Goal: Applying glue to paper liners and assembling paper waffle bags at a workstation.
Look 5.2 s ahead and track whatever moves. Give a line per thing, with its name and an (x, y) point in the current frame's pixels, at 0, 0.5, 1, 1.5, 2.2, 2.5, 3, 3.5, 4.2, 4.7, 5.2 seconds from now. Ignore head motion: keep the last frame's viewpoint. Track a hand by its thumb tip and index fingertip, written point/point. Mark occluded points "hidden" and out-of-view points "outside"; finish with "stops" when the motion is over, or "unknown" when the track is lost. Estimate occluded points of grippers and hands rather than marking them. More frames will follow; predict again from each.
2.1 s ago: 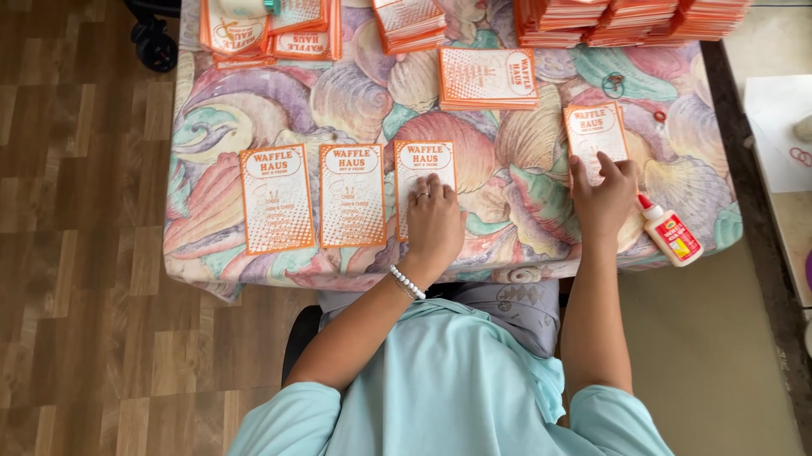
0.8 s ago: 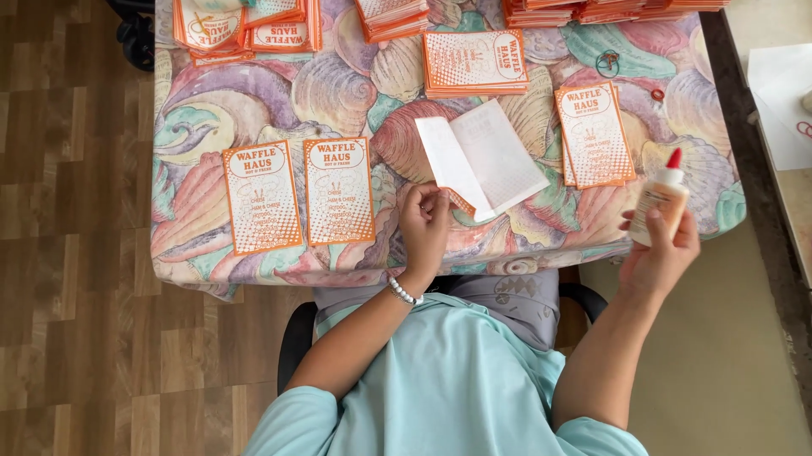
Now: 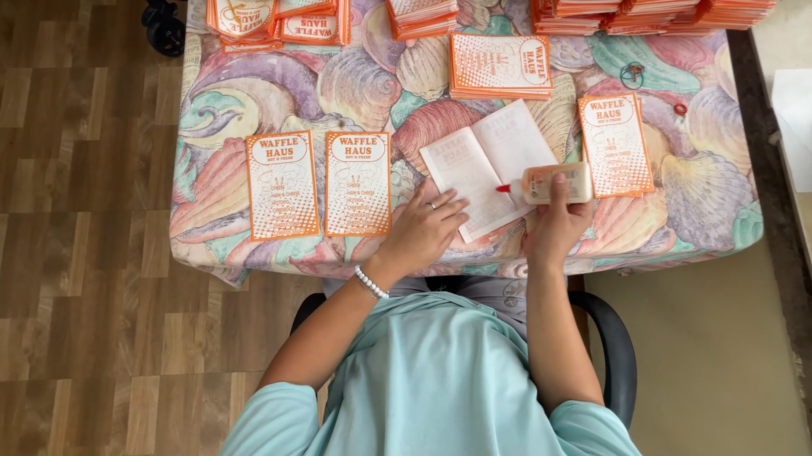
white glue bottle with red nozzle: (552, 184) (510, 212) (502, 216) (500, 219) (515, 210) (532, 200) (561, 185) (582, 175) (607, 159) (620, 162) (490, 205)
left hand: (458, 223)/(469, 216) (447, 252)/(461, 234) (443, 263)/(462, 239) (443, 265)/(463, 241) (441, 265)/(463, 241) (442, 265)/(462, 240) stops
right hand: (560, 177)/(569, 173) (505, 212)/(529, 193) (499, 222)/(521, 204) (496, 223)/(519, 207) (510, 212)/(531, 200) (529, 203)/(549, 192) (559, 186)/(577, 179) (580, 167)/(600, 167) (606, 150)/(624, 151) (622, 154)/(640, 155) (477, 207)/(501, 191)

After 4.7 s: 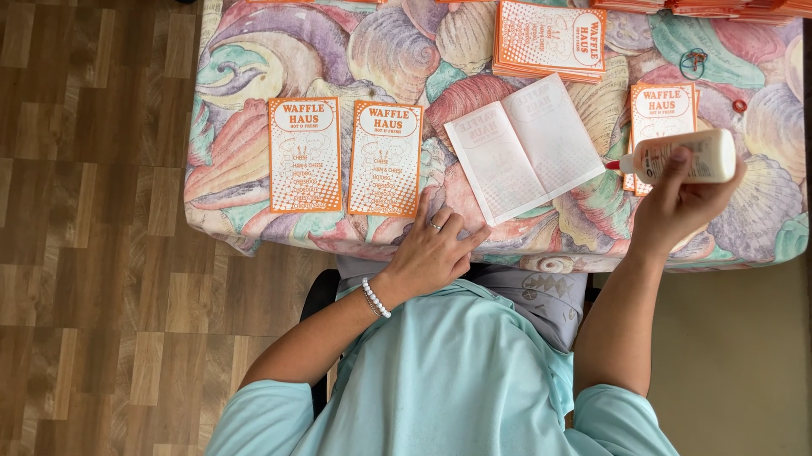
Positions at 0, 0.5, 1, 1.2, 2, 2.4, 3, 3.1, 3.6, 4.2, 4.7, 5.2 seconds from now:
white glue bottle with red nozzle: (679, 158) (528, 192) (513, 174) (510, 163) (482, 99) (473, 78) (608, 98) (670, 138) (741, 229) (748, 222) stops
orange and white Waffle Haus paper bag: (524, 149) (520, 147) (517, 148) (517, 146) (515, 145) (515, 144) (503, 149) (509, 148) (526, 155) (536, 188) (493, 218) (558, 212)
left hand: (469, 251)/(487, 229) (467, 249)/(485, 227) (467, 249)/(484, 228) (467, 250)/(484, 228) (467, 249)/(484, 225) (467, 250)/(484, 225) (475, 233)/(489, 207) (489, 188)/(496, 160) (492, 104)/(515, 75) (491, 151)/(529, 132) (443, 195)/(477, 156) (550, 188)/(546, 179)
right hand: (684, 149)/(702, 153) (514, 194)/(540, 178) (495, 176)/(521, 161) (493, 166)/(517, 150) (463, 98)/(485, 85) (456, 75)/(479, 64) (622, 92)/(603, 100) (685, 138)/(669, 134) (756, 224)/(764, 246) (790, 248)/(801, 248) (551, 216)/(606, 140) (566, 228)/(690, 137)

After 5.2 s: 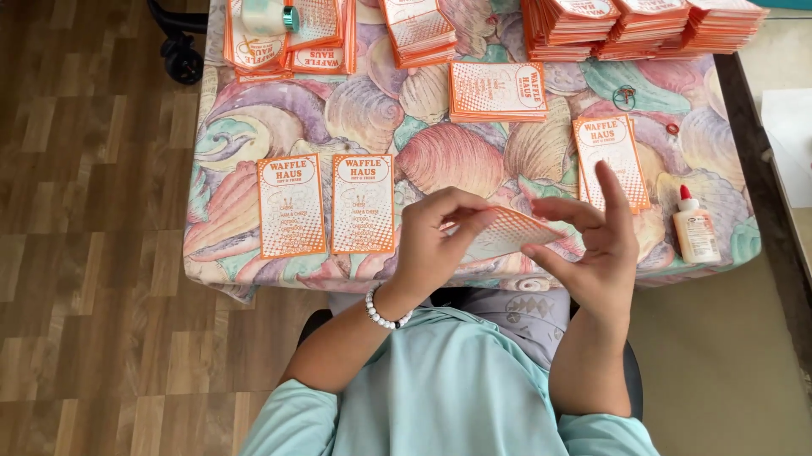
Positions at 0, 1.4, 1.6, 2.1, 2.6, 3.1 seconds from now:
orange and white Waffle Haus paper bag: (505, 233) (474, 249) (467, 244) (464, 232) (491, 239) (501, 242)
left hand: (496, 214)/(492, 206) (458, 227)/(458, 226) (461, 232)/(462, 232) (406, 202)/(407, 205) (450, 219)/(447, 198) (443, 218)/(443, 213)
right hand: (520, 248)/(603, 161) (507, 232)/(592, 169) (475, 231)/(512, 174) (505, 262)/(547, 181) (531, 240)/(582, 170) (555, 229)/(607, 179)

